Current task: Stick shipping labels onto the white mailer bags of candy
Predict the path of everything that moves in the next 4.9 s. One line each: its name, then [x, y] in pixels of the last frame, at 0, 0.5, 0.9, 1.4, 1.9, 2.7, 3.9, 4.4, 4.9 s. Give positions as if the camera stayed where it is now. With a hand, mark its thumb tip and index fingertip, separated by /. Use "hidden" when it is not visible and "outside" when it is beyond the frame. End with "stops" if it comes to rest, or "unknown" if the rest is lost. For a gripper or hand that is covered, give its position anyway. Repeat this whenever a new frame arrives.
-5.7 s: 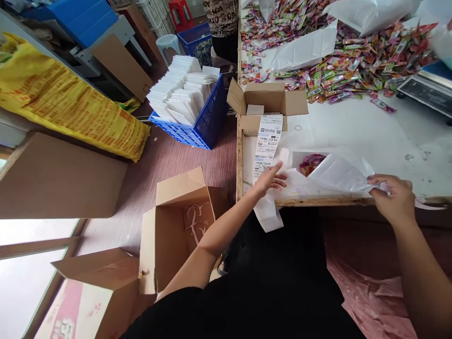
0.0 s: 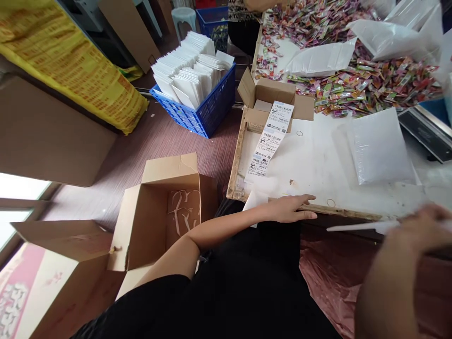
white bubble mailer: [379, 148] [365, 153] [347, 181] [312, 174] [324, 190] [320, 192] [319, 192] [312, 183] [318, 199]
thin white adhesive liner: [360, 227] [401, 228] [387, 233] [363, 241] [356, 266] [347, 250] hidden hidden [306, 255]
left hand: [318, 217]/[317, 200] [293, 196]/[293, 187] [305, 167]/[300, 169] [287, 196]/[287, 204] [292, 213]/[289, 225] [292, 211]/[283, 217] [277, 206]/[299, 201] [279, 197]/[275, 201] [305, 173]/[294, 181]
right hand: [383, 171]/[392, 169] [357, 184]/[359, 182] unknown

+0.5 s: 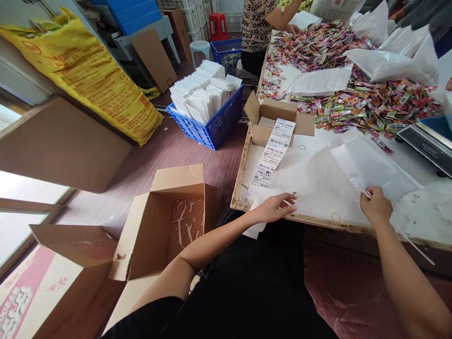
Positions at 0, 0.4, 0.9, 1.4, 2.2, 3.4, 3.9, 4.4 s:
white bubble mailer: [371, 168] [352, 195] [315, 186] [329, 203] [324, 204] [322, 204] [316, 195] [321, 211]
thin white adhesive liner: [417, 249] [399, 252] [371, 258] [366, 287] [355, 267] hidden hidden [312, 270]
left hand: [297, 207]/[297, 199] [310, 179]/[304, 181] [291, 207]/[291, 216] [296, 225]/[294, 237] [296, 223]/[287, 229] [281, 217]/[303, 212] [283, 208]/[280, 212] [308, 185]/[299, 193]

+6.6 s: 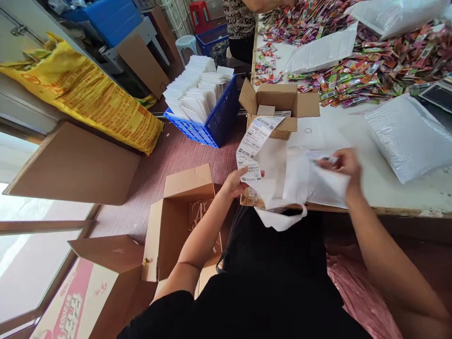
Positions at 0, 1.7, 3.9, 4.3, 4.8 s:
white bubble mailer: [408, 137] [351, 166] [324, 183] stops
long strip of shipping labels: [253, 155] [269, 160] [271, 156] [281, 161] [279, 158]
left hand: [248, 167]/[256, 165] [260, 176]/[252, 164] [271, 165]/[264, 160] [266, 180]/[261, 185] [269, 178]/[278, 177]
right hand: [335, 160]/[340, 154] [374, 187]/[379, 180] [321, 215]/[319, 220] [282, 213]/[289, 196] [286, 200]/[287, 190]

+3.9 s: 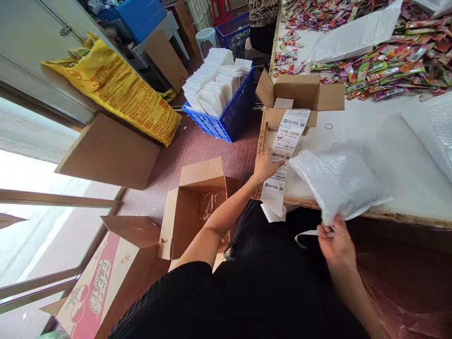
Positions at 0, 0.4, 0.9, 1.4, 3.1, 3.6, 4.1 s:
white bubble mailer: [436, 130] [436, 130] [436, 130] [436, 130] [436, 130] [436, 130] [440, 141]
long strip of shipping labels: [284, 151] [295, 155] [293, 152] hidden [286, 145] stops
thin white adhesive liner: [307, 235] hidden hidden hidden hidden [287, 192] [197, 195]
printed shipping label: hidden [283, 199] [289, 198] [377, 176] hidden hidden hidden
left hand: [283, 160]/[276, 154] [278, 173]/[272, 178] [280, 173]/[290, 172] unknown
right hand: [334, 215]/[331, 219] [292, 208]/[301, 191] [297, 195]/[298, 185] [384, 166]/[386, 167] unknown

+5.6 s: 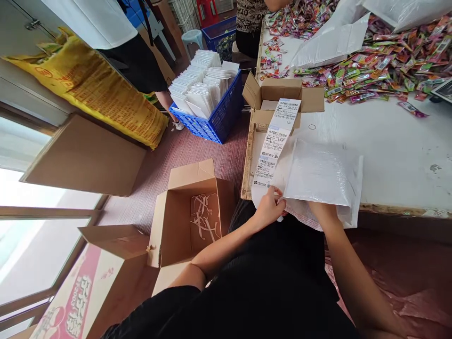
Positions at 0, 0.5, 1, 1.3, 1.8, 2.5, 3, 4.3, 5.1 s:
white bubble mailer: [323, 179] [320, 181] [327, 183] [324, 181] [321, 183] [293, 168] [293, 168] hidden hidden
long strip of shipping labels: [274, 146] [274, 146] [274, 146] [274, 146] [277, 142] [269, 158] hidden [272, 150] [272, 150]
thin white adhesive liner: hidden hidden hidden hidden [307, 223] hidden hidden hidden [188, 193]
printed shipping label: hidden hidden hidden hidden hidden [265, 187] [319, 154] hidden hidden
left hand: [285, 202]/[282, 198] [279, 197]/[274, 202] [279, 199]/[298, 196] [287, 185]/[281, 191] [272, 160]/[266, 151] [265, 172]/[273, 174] unknown
right hand: [303, 186]/[302, 187] [295, 216]/[296, 221] [372, 228]/[374, 212] [358, 209]/[358, 220] [342, 207]/[330, 209] [269, 187]/[265, 184] [315, 152]/[324, 150] unknown

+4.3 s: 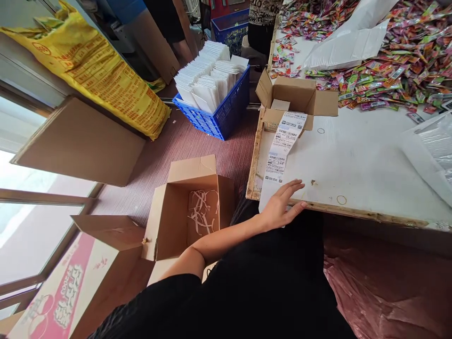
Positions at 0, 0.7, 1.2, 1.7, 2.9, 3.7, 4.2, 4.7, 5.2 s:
white bubble mailer: [432, 155] [432, 155] [352, 161] [342, 191] [336, 192] [329, 185] [342, 194] [334, 180] [334, 180]
thin white adhesive liner: hidden hidden hidden hidden [400, 281] [347, 242] [326, 227] [301, 210] [199, 206]
left hand: [308, 206]/[308, 184] [195, 200]/[186, 196] [251, 175]/[251, 178] [304, 216]/[294, 193] [297, 217]/[290, 219] [294, 189]/[285, 194] [290, 160]/[283, 154] [297, 223]/[296, 212] [209, 208]/[203, 202]

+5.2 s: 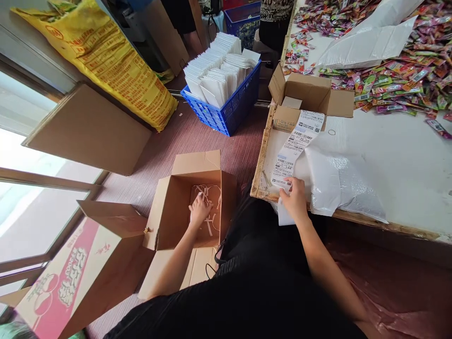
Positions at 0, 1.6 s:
long strip of shipping labels: [294, 155] [284, 156]
left hand: [212, 203]/[206, 196] [278, 166]/[284, 168]
right hand: [282, 189]/[284, 183] [319, 184]/[330, 166]

